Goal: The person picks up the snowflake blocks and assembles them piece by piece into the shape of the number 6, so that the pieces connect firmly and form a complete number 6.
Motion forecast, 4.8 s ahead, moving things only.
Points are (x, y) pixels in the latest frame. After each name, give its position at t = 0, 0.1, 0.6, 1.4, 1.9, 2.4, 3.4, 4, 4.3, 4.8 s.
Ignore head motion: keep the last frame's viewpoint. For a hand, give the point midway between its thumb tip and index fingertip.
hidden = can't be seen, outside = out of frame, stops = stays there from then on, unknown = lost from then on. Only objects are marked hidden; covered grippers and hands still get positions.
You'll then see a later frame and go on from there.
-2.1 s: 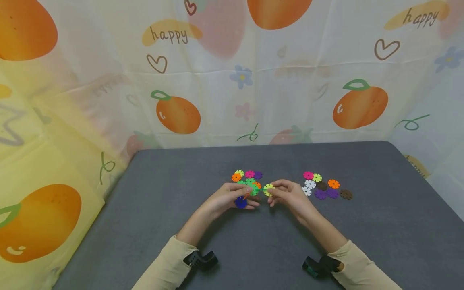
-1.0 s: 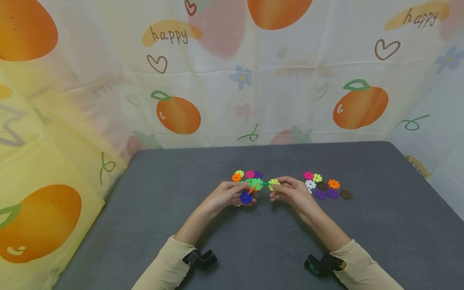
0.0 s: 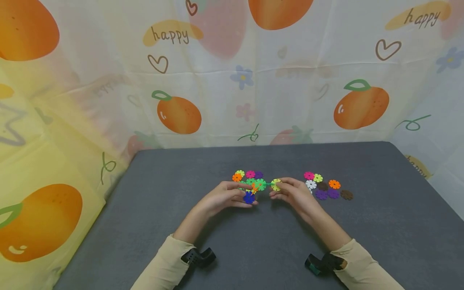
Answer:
multicolored snowflake block chain: (260, 184) (261, 184) (264, 184) (268, 187) (272, 194) (272, 191) (257, 194) (249, 205) (243, 199) (242, 200)
left hand: (245, 191) (244, 192) (247, 191) (244, 187) (249, 192) (250, 190) (252, 190) (254, 195) (249, 190) (247, 189)
right hand: (270, 183) (270, 182) (267, 182) (266, 182) (258, 195) (259, 193) (263, 187) (257, 191) (262, 186) (257, 188)

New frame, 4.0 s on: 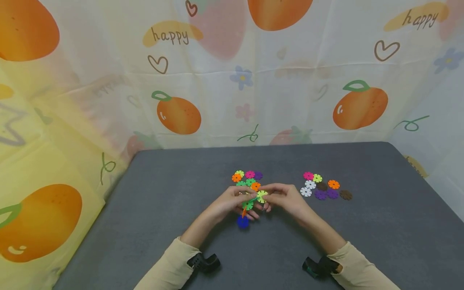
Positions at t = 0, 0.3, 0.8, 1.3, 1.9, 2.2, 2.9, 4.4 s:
multicolored snowflake block chain: (249, 205) (243, 199) stops
orange snowflake block: (256, 186) (256, 186) (256, 186) (258, 187) (261, 191) (266, 191) stops

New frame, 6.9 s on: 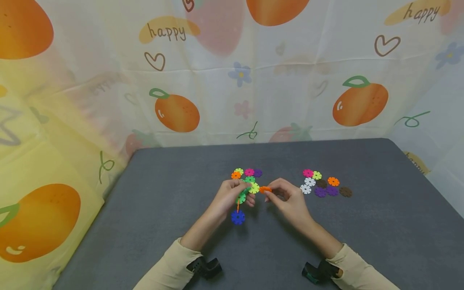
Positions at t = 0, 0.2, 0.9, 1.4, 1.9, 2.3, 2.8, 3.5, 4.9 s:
orange snowflake block: (265, 189) (266, 189) (263, 193) (274, 169) (267, 179) (267, 182) (266, 183) (263, 183) (254, 183)
right hand: (260, 192) (260, 193) (253, 198) (265, 172) (262, 181) (262, 182) (261, 184) (259, 185) (247, 189)

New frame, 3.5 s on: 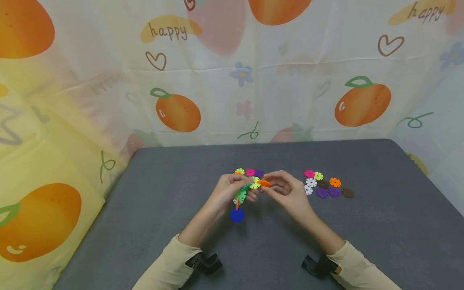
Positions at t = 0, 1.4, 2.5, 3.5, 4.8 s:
multicolored snowflake block chain: (241, 196) (238, 201) (237, 202) (235, 203) (242, 199)
orange snowflake block: (265, 184) (255, 184) (254, 185) (256, 189) (262, 186)
yellow snowflake block: hidden (250, 190) (257, 193) (268, 189) (269, 186)
right hand: (260, 186) (248, 189) (252, 193) (263, 186) (266, 184)

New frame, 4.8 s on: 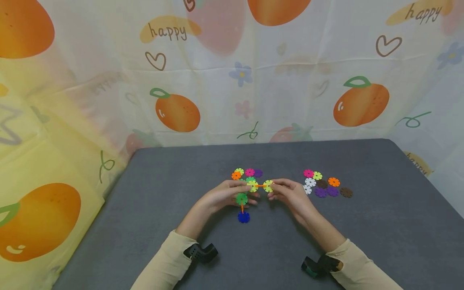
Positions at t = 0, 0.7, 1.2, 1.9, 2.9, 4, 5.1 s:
multicolored snowflake block chain: (241, 199) (240, 203) (232, 212) stops
orange snowflake block: (261, 186) (257, 191) (248, 195) (247, 196) (246, 194) stops
yellow snowflake block: (268, 186) (265, 192) (257, 195) (255, 195) (252, 192) stops
green snowflake block: (250, 180) (250, 180) (250, 180) (250, 180) (261, 187) (261, 194) (261, 192)
right hand: (265, 184) (262, 190) (261, 182) (248, 180) (257, 185) (258, 195) (259, 195)

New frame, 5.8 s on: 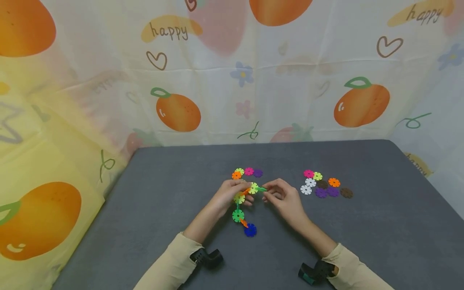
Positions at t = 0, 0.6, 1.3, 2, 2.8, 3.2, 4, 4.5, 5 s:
multicolored snowflake block chain: (238, 215) (232, 210) (232, 210) (224, 203) (222, 202) (222, 202) (226, 205) (235, 214) (236, 218)
orange snowflake block: (246, 191) (238, 187) (237, 186) (227, 179) (223, 178) (224, 179) (229, 182) (239, 190) (239, 193)
yellow snowflake block: (254, 188) (244, 183) (243, 182) (233, 174) (229, 173) (230, 174) (235, 177) (246, 185) (245, 186)
green snowflake block: (262, 189) (252, 183) (251, 183) (240, 173) (237, 172) (237, 173) (242, 176) (252, 185) (253, 186)
green snowflake block: hidden hidden hidden (241, 183) (255, 188) stops
orange snowflake block: (236, 175) (236, 175) (236, 175) (244, 177) (253, 180) (253, 179) (269, 182) stops
yellow snowflake block: (240, 171) (240, 171) (240, 171) (246, 173) (255, 176) (261, 176) stops
pink snowflake block: (249, 172) (249, 172) (249, 172) (247, 171) (261, 171) (269, 171) stops
purple snowflake block: (258, 173) (258, 173) (258, 173) (260, 171) (275, 174) stops
yellow snowflake block: hidden hidden hidden (234, 191) (234, 191) (234, 191) (249, 193) stops
white snowflake block: hidden hidden hidden (239, 196) (253, 198) (256, 197) (263, 196) (266, 193) (265, 190)
white snowflake block: hidden (238, 200) (238, 200) (237, 199) (252, 200) (255, 200) (261, 199) stops
left hand: (249, 185) (239, 180) (238, 181) (227, 173) (224, 172) (224, 172) (230, 176) (241, 183) (246, 186)
right hand: (259, 191) (243, 197) (235, 199) (232, 188) (245, 187) (231, 190) (255, 196) (261, 191) (261, 188)

